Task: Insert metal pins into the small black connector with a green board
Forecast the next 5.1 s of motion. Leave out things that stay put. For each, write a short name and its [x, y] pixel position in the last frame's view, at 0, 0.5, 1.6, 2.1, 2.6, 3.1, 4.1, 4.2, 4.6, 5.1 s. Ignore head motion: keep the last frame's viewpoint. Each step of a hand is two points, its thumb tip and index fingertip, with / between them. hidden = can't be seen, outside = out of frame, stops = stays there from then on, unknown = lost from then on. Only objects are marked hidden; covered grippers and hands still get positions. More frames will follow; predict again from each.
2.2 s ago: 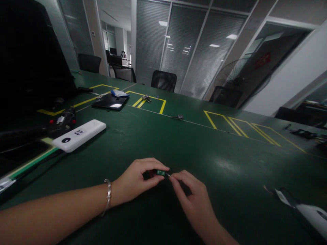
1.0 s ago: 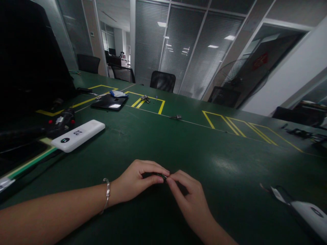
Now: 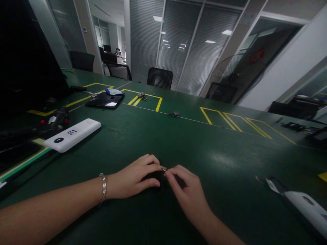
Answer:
small green circuit board: hidden hidden [170, 179] [172, 183] [166, 175] [165, 176] [161, 175] stops
small dark green screwdriver: [175, 177] [172, 182] [180, 176] [182, 180] [182, 179] [177, 181] [170, 184] [170, 184] [173, 180] [177, 176]
left hand: [160, 184]/[168, 174] [157, 192]/[163, 176] [155, 184]/[163, 167] [156, 183]/[164, 166] [161, 187]/[168, 167] [160, 188]/[169, 170] [162, 183]/[169, 175] [161, 182]/[168, 175] [159, 179]/[165, 171] [158, 179]/[168, 171]
right hand: [168, 173]/[164, 178] [169, 193]/[163, 180] [173, 177]/[171, 179] [176, 188]/[170, 180] [166, 182]/[169, 176] [166, 184]/[166, 176] [164, 185]/[162, 180] [163, 185]/[161, 179] [166, 183]/[165, 175] [172, 175]/[165, 174]

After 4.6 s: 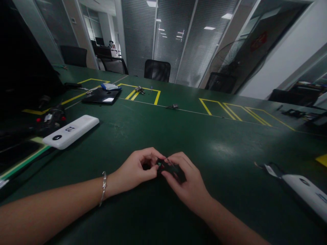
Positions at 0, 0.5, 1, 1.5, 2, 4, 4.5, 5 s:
small black connector housing: [159, 163] [157, 163] [156, 159] [153, 161] [154, 163] [154, 152] [159, 150] [159, 153]
small green circuit board: [159, 164] [159, 165] [159, 159] [158, 161] [158, 165] [154, 153] [155, 153] [156, 153]
small dark green screwdriver: [173, 170] [177, 166] [177, 167] [177, 169] [177, 171] hidden hidden [179, 176]
left hand: [159, 170]/[165, 162] [159, 169]/[168, 162] [158, 163]/[168, 152] [160, 166]/[168, 160] [161, 170]/[168, 163] [158, 161]/[160, 152] [157, 160]/[161, 149] [155, 156]/[164, 150]
right hand: [166, 173]/[165, 165] [172, 165]/[165, 164] [172, 164]/[167, 168] [170, 166]/[166, 170] [168, 168]/[167, 173] unknown

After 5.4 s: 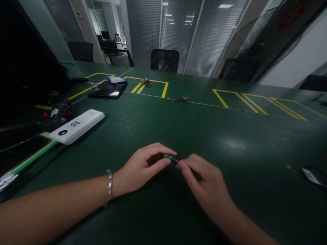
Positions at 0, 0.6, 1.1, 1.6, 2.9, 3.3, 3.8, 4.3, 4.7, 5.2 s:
small black connector housing: [166, 157] [162, 159] [164, 163] [167, 167] [170, 183] [166, 182] [165, 173] [168, 161] [172, 165] [172, 167]
small green circuit board: [168, 157] [167, 160] [168, 163] [170, 167] [178, 184] [177, 185] [177, 185] [180, 169] [178, 168] [176, 169]
small dark green screwdriver: [190, 170] [190, 173] [190, 173] [190, 177] [193, 168] [185, 179] [185, 181] [195, 168] [194, 170] [189, 172]
left hand: [169, 161]/[178, 155] [169, 165]/[178, 159] [170, 168]/[180, 162] [172, 171]/[181, 166] [173, 175]/[180, 174] [175, 198]/[171, 178] [172, 188]/[173, 170] [170, 175]/[175, 156] [177, 181]/[179, 159] [177, 183]/[179, 162]
right hand: [181, 165]/[177, 173] [181, 165]/[178, 175] [180, 167]/[178, 177] [179, 168]/[180, 182] [185, 161]/[180, 171] [184, 189]/[177, 181] [181, 193]/[175, 181] [179, 176]/[181, 166] [178, 176]/[182, 164] [177, 177]/[180, 167]

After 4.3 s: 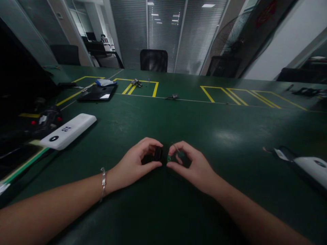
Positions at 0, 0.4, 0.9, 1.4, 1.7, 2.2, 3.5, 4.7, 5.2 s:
small green circuit board: [169, 159] [166, 158] [165, 159] [164, 160] [162, 161] [160, 159] [160, 154] [157, 149] [156, 151]
small dark green screwdriver: [182, 157] [180, 158] [176, 160] [173, 163] [171, 165] [174, 158] [180, 154] [177, 157] [177, 159]
left hand: [161, 165]/[165, 149] [166, 170]/[168, 151] [167, 171]/[168, 153] [164, 166]/[169, 155] [166, 166]/[166, 156] [162, 165]/[164, 155] [160, 158]/[169, 148] [157, 149]/[164, 147] [159, 155]/[166, 149]
right hand: [168, 166]/[170, 156] [167, 165]/[170, 154] [167, 166]/[168, 157] [166, 167]/[166, 159] [166, 168]/[163, 161] [172, 162]/[169, 153] [175, 155]/[173, 156] [171, 158]/[163, 149] [172, 160]/[161, 151]

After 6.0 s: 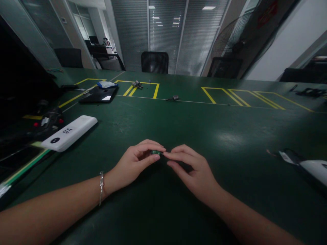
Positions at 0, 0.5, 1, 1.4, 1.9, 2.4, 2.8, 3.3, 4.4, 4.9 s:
small black connector housing: [154, 152] [155, 150] [159, 150] [155, 152] [158, 149] [154, 152] [155, 152] [154, 153] [161, 167] [160, 163]
small green circuit board: [156, 152] [158, 154] [158, 154] [157, 154] [158, 150] [158, 152] [157, 152] [156, 153] hidden [168, 158]
small dark green screwdriver: [178, 162] [178, 162] [176, 164] [176, 160] [177, 159] [178, 161] [178, 163] [178, 163] [182, 156] [181, 158]
left hand: [159, 156]/[167, 151] [161, 158]/[160, 148] [160, 158]/[165, 144] [157, 157]/[164, 148] [156, 152]/[161, 145] [157, 156]/[162, 149] [157, 156]/[166, 151] [159, 157]/[164, 151] [162, 170]/[170, 170] [167, 172]/[169, 163]
right hand: [172, 163]/[162, 155] [173, 164]/[163, 157] [170, 166]/[162, 159] [172, 162]/[164, 154] [174, 160]/[165, 153] [174, 161]/[165, 154] [172, 162]/[162, 156] [171, 162]/[161, 157] [176, 155]/[168, 150] [174, 155]/[167, 152]

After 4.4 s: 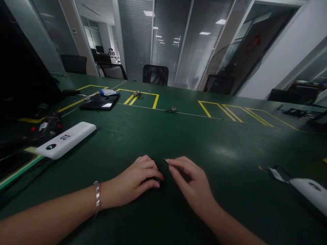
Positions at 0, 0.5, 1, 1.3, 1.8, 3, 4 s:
small dark green screwdriver: [178, 169] [177, 171] [177, 170] [177, 170] [172, 173] [173, 178] [174, 179]
left hand: [158, 183]/[166, 183] [163, 185]/[165, 176] [158, 190]/[165, 179] [162, 191]/[162, 176] [159, 186]/[164, 170] [163, 186]/[169, 167] [162, 185]/[168, 166]
right hand: [172, 168]/[165, 163] [171, 168]/[164, 164] [175, 172]/[168, 162] [176, 173]/[166, 165] [172, 175]/[161, 164] [167, 181]/[163, 161] [167, 181]/[162, 162]

